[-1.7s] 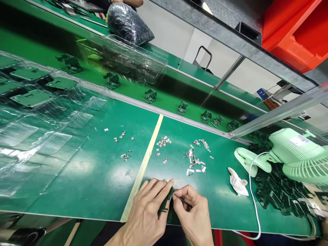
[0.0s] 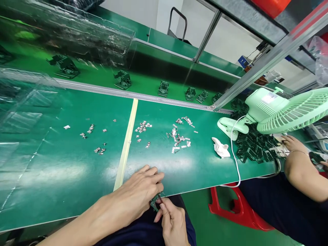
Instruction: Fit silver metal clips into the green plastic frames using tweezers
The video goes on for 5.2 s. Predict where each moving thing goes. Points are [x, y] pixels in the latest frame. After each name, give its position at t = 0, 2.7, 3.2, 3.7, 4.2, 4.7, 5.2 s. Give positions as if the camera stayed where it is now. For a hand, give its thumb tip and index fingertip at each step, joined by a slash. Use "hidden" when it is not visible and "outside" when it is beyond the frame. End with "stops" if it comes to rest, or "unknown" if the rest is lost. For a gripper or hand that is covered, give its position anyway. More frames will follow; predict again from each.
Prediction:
thin metal tweezers: [161, 201] hidden hidden [183, 152] [181, 152] [181, 156] [186, 152]
green plastic frame: [156, 201] [152, 71] stops
green plastic frame: hidden outside [48, 143] [142, 168] [142, 170] [140, 170] [139, 169]
left hand: [145, 197]/[155, 200] outside unknown

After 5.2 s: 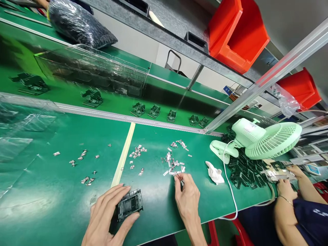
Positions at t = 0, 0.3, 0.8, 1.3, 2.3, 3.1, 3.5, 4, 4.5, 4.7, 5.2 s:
thin metal tweezers: [180, 180] [178, 175] [173, 185] [145, 223] [149, 208] [143, 218] [146, 201] [139, 173] [148, 199] [148, 199] [145, 199]
green plastic frame: [129, 204] [130, 204] [129, 204] [130, 205] [126, 225] [123, 215] [119, 216] [125, 212] [134, 214] stops
right hand: [178, 177]/[175, 178] [177, 173]/[176, 173] [166, 185]/[166, 188] [135, 233]/[138, 238] [141, 214]/[149, 217] [146, 224]/[137, 212] [150, 202]/[142, 208] [143, 174]/[141, 176] [148, 202]/[145, 208] [148, 201]/[145, 208] [149, 199]/[145, 203]

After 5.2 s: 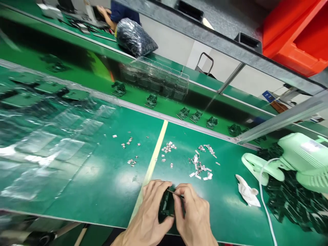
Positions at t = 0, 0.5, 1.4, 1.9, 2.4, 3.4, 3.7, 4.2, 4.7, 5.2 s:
thin metal tweezers: [175, 194] [189, 193] [169, 221] [185, 197] [182, 194] [188, 202] [194, 213] [175, 236] [172, 242] [172, 243]
green plastic frame: [167, 204] [171, 195] [171, 195] [170, 200] [171, 201] [177, 205] [177, 213] [175, 235] [173, 238] [172, 242]
left hand: [165, 210]/[174, 186] [132, 165]/[132, 166] [165, 199]/[163, 205] [166, 194]/[174, 179] [169, 196]/[177, 180] [174, 209]/[186, 182] [161, 213]/[185, 201] [164, 225]/[173, 234] [166, 229]/[172, 235] [164, 236]/[175, 233]
right hand: [178, 195]/[175, 198] [187, 192]/[184, 193] [177, 212]/[171, 216] [183, 197]/[181, 203] [180, 194]/[178, 200] [181, 197]/[184, 205] [193, 217]/[184, 219] [178, 241]/[166, 245] [177, 245]/[164, 245] outside/[164, 245]

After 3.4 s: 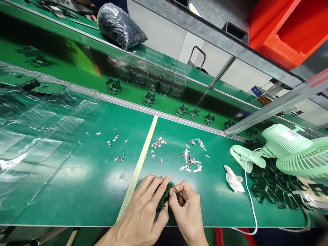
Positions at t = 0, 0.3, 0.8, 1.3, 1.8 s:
thin metal tweezers: [177, 193] [183, 204] [166, 226] [162, 232] [163, 233]
green plastic frame: [166, 197] [166, 205] [164, 226] [162, 228] [161, 232]
left hand: [163, 202]/[174, 175] [150, 207]/[174, 193] [154, 218]/[162, 225] [155, 221]/[162, 226] [154, 228]/[165, 224]
right hand: [171, 189]/[173, 196] [181, 208]/[173, 210] [168, 231]/[156, 236] [167, 235]/[155, 236] [165, 240]/[155, 237]

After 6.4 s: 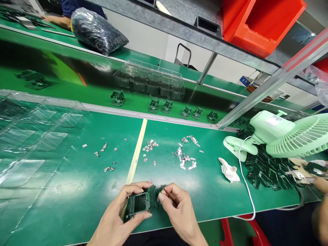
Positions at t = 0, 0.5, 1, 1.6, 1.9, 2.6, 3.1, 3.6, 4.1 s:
thin metal tweezers: [166, 193] [165, 192] [159, 205] [155, 202] [159, 164] [163, 177] [162, 210] [165, 189] [163, 190]
green plastic frame: [142, 203] [141, 211] [141, 205] [140, 201] [140, 201] [146, 196] [151, 192] [150, 201] [152, 206]
left hand: [147, 207]/[141, 192] [150, 216]/[145, 203] [139, 206]/[137, 193] [142, 201]/[139, 191] [148, 200]/[141, 187] [156, 207]/[147, 178] [146, 220]/[147, 231] [155, 206]/[153, 180] [150, 211]/[155, 184]
right hand: [161, 193]/[165, 202] [154, 199]/[161, 204] [161, 206]/[150, 207] [159, 200]/[150, 204] [161, 165]/[158, 165] [162, 175]/[163, 185] [147, 224]/[157, 225] [165, 191]/[161, 196] [166, 193]/[162, 195]

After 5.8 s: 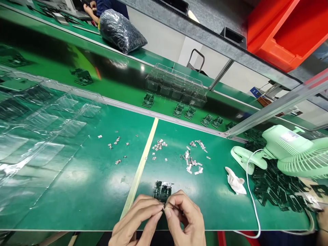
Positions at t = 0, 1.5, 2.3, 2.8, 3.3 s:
thin metal tweezers: [175, 208] [176, 196] [167, 236] [166, 234] [165, 234]
green plastic frame: [163, 191] [162, 203] [163, 235] [162, 238] [160, 237]
left hand: [154, 212]/[162, 207] [161, 197]/[171, 180] [150, 220]/[169, 218] [153, 228]/[171, 228] [151, 230]/[162, 230]
right hand: [168, 205]/[168, 215] [169, 193]/[170, 201] [169, 240]/outside [167, 236]/[155, 242] [167, 242]/[157, 235]

